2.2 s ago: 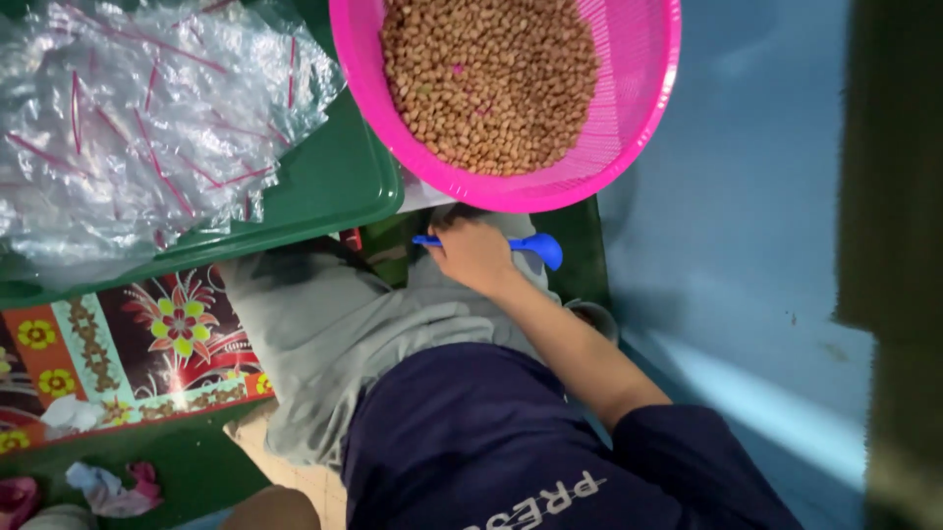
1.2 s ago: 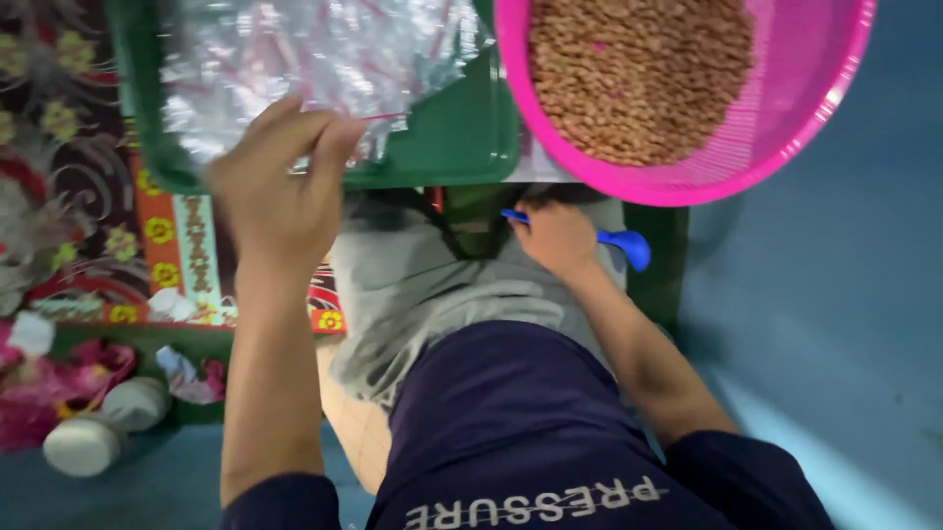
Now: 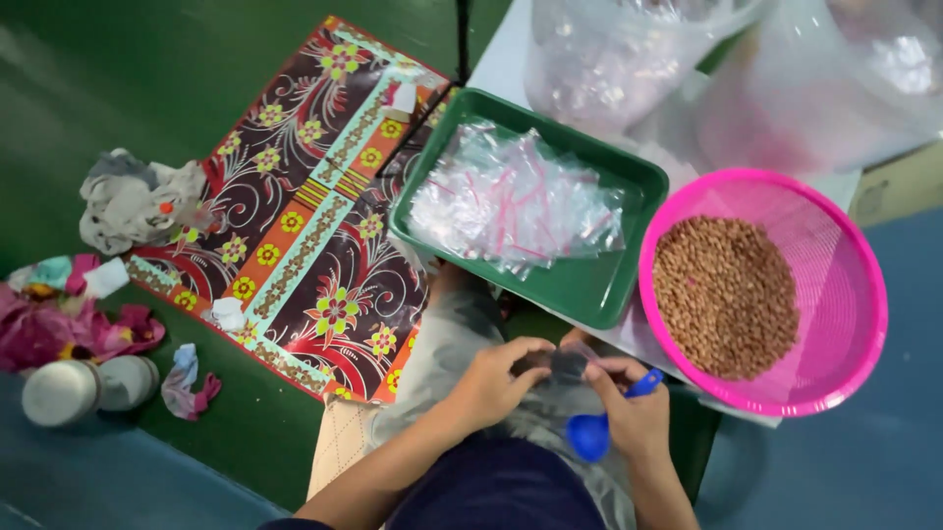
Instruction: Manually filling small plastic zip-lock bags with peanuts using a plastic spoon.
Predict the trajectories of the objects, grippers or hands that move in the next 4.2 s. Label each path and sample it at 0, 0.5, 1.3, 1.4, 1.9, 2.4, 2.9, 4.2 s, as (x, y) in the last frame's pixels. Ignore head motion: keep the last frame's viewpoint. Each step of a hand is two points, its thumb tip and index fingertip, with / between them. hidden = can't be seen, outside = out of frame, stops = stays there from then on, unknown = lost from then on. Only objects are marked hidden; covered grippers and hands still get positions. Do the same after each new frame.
blue plastic spoon: (616, 406) (623, 394) (618, 414) (615, 410) (608, 378) (621, 415) (816, 397) (783, 300)
small clear zip-lock bag: (569, 368) (578, 364) (570, 358) (568, 353) (559, 365) (556, 386) (567, 309) (574, 297)
left hand: (543, 377)/(550, 350) (546, 383)/(562, 375) (568, 388)/(566, 386) (570, 391)/(563, 383) (546, 377)/(549, 371) (539, 391)/(549, 387) (543, 322)/(560, 308) (557, 301)/(560, 294)
right hand: (593, 376)/(591, 371) (590, 389)/(598, 380) (589, 376)/(589, 375) (586, 375)/(587, 373) (562, 374)/(568, 371) (565, 390)/(580, 397) (924, 451)/(855, 402) (798, 333)/(790, 312)

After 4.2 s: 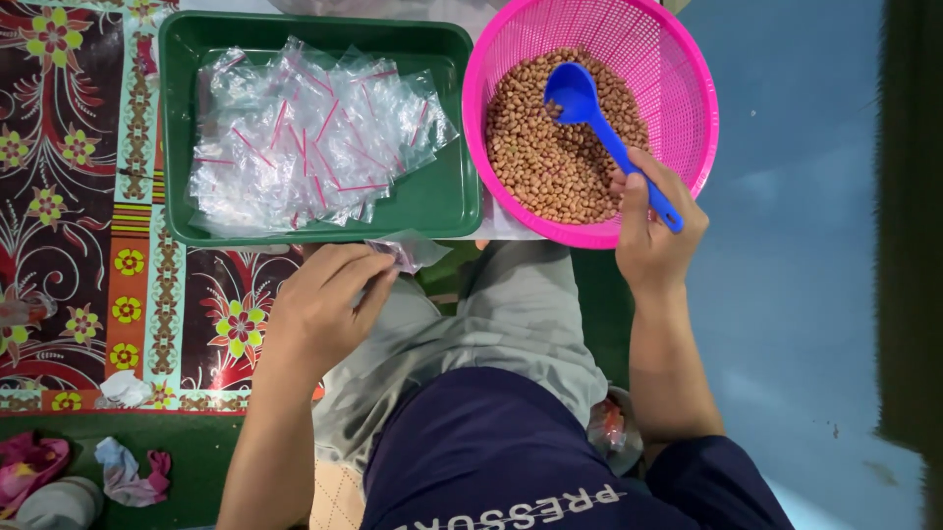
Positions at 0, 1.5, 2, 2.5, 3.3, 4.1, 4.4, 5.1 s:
blue plastic spoon: (613, 144) (482, 226) (503, 296) (513, 308) (530, 274) (517, 293) (503, 303) (506, 295)
small clear zip-lock bag: (408, 250) (391, 181) (458, 303) (453, 310) (451, 272) hidden hidden hidden
left hand: (394, 263)/(391, 256) (397, 190)/(375, 185) (443, 323)/(438, 310) (444, 316)/(448, 302) (410, 284)/(409, 274) (292, 50)/outside (339, 136)/(327, 111) (344, 115)/(356, 121)
right hand: (637, 174)/(625, 153) (520, 289)/(510, 263) (474, 318)/(466, 280) (472, 313)/(469, 302) (482, 299)/(483, 268) (481, 309)/(480, 297) (468, 316)/(467, 305) (469, 309)/(466, 288)

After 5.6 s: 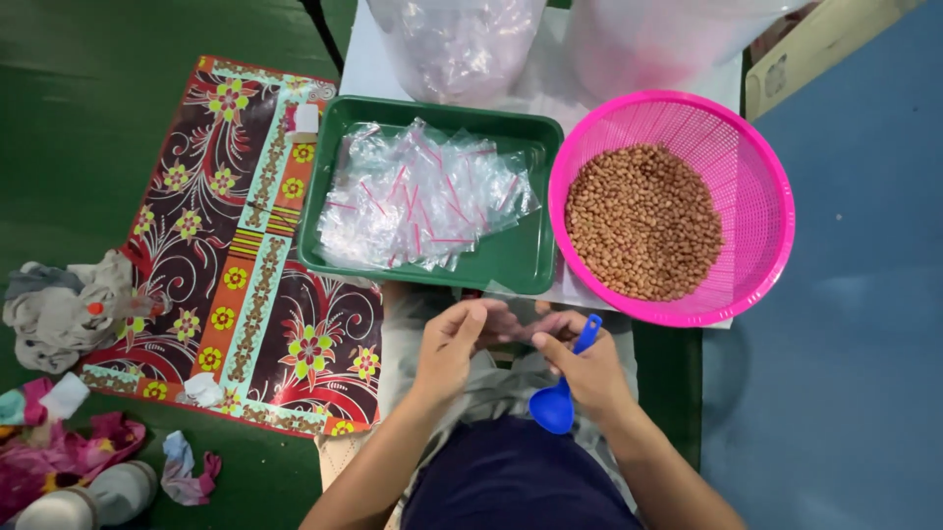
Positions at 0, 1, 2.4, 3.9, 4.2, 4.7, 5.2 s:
blue plastic spoon: (570, 371) (567, 361) (704, 314) (695, 251) (684, 253) (547, 290) (635, 368)
small clear zip-lock bag: (516, 314) (522, 343) (497, 313) (498, 309) (488, 284) (479, 253) (483, 264)
left hand: (482, 304)/(501, 304) (511, 367)/(506, 365) (480, 329)/(483, 318) (482, 318)/(483, 314) (479, 294)/(476, 284) (485, 263)/(464, 252) (487, 295)/(483, 285)
right hand: (536, 339)/(539, 329) (517, 372)/(524, 359) (780, 321)/(725, 303) (714, 277)/(709, 261) (717, 284)/(706, 265) (567, 331)/(565, 314) (662, 386)/(628, 364)

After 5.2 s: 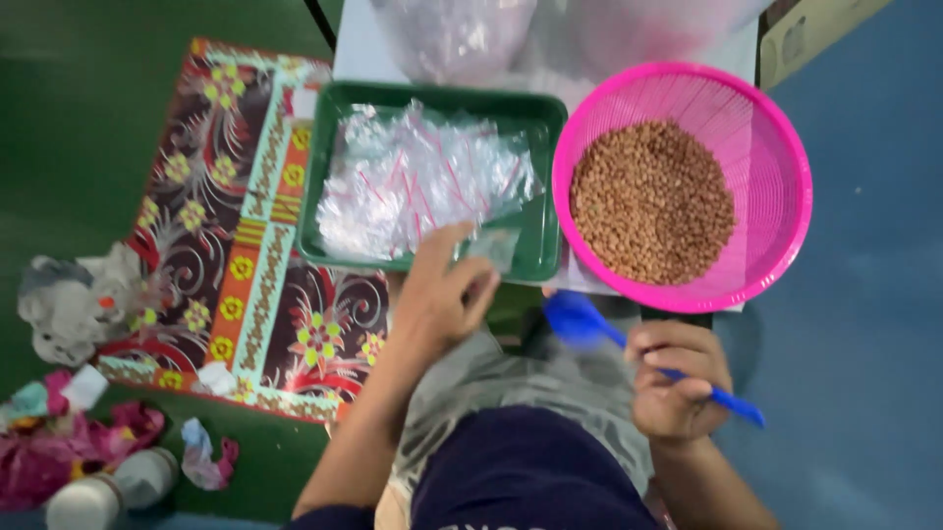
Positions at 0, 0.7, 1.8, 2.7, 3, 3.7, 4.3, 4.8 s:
blue plastic spoon: (648, 358) (581, 346) (604, 330) (579, 334) (577, 331) (592, 333) (589, 301) (642, 340)
small clear zip-lock bag: (489, 247) (522, 336) outside hidden hidden hidden hidden hidden
small clear zip-lock bag: hidden hidden hidden hidden (487, 161) (533, 314) (503, 277) (490, 268)
left hand: (493, 279)/(489, 270) (514, 343)/(520, 317) outside (488, 183)/(482, 143) (488, 167)/(486, 165) (530, 326)/(532, 297) (497, 280)/(502, 270) (483, 268)/(486, 237)
right hand: (676, 378)/(641, 352) (542, 343)/(538, 333) (561, 332)/(561, 321) (541, 335)/(544, 325) (543, 334)/(544, 325) (544, 316)/(547, 311) (555, 311)/(552, 289) (601, 299)/(597, 287)

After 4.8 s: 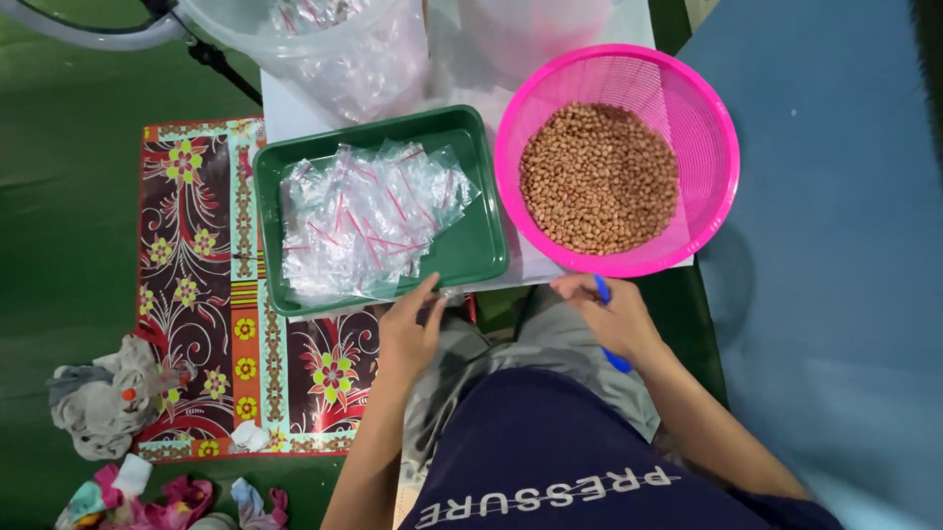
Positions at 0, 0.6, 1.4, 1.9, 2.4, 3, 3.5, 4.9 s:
blue plastic spoon: (610, 321) (552, 324) (577, 300) (569, 318) (569, 336) (567, 318) (604, 315) (616, 202)
small clear zip-lock bag: (448, 299) (482, 335) (514, 306) (508, 313) (512, 315) (506, 321) (476, 328) (433, 286)
left hand: (442, 300)/(434, 273) (478, 323)/(469, 318) (487, 316)/(484, 310) (497, 320)/(495, 312) (520, 336)/(506, 339) (496, 334)/(502, 335) (468, 334)/(469, 333) (432, 294)/(424, 289)
right hand: (562, 294)/(555, 284) (514, 353)/(513, 291) (541, 322)/(548, 293) (524, 333)/(526, 323) (523, 333)/(518, 322) (518, 328)/(525, 328) (592, 296)/(581, 289) (642, 215)/(632, 197)

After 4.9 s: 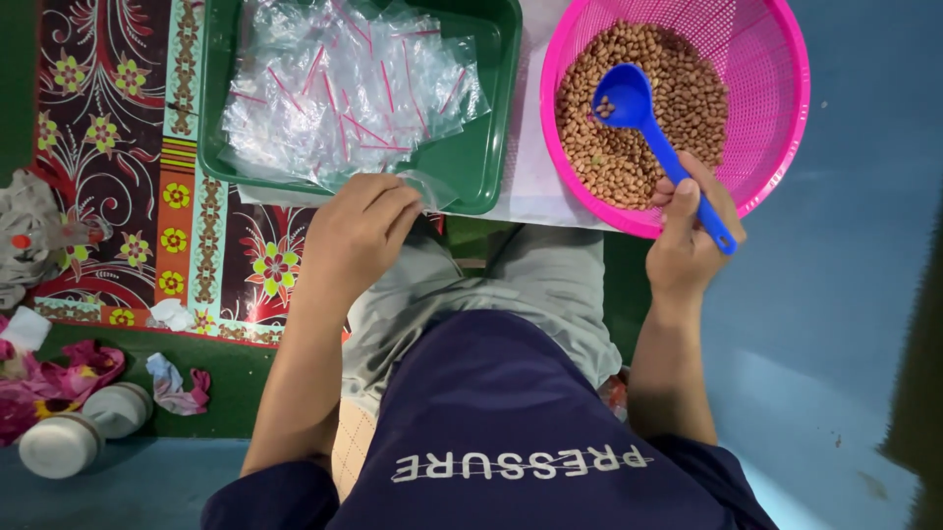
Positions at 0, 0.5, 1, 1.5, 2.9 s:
blue plastic spoon: (665, 153) (679, 153) (680, 154) (622, 176) (538, 280)
small clear zip-lock bag: (424, 188) (433, 178) (428, 178) (427, 164) (477, 262)
left hand: (421, 197)/(414, 189) (430, 189)/(417, 178) (428, 185)/(418, 182) (432, 173)/(421, 157) (466, 278)/(471, 250)
right hand: (690, 177)/(682, 153) (701, 180)/(691, 155) (705, 180)/(697, 154) (664, 205)/(647, 174) (502, 266)/(499, 255)

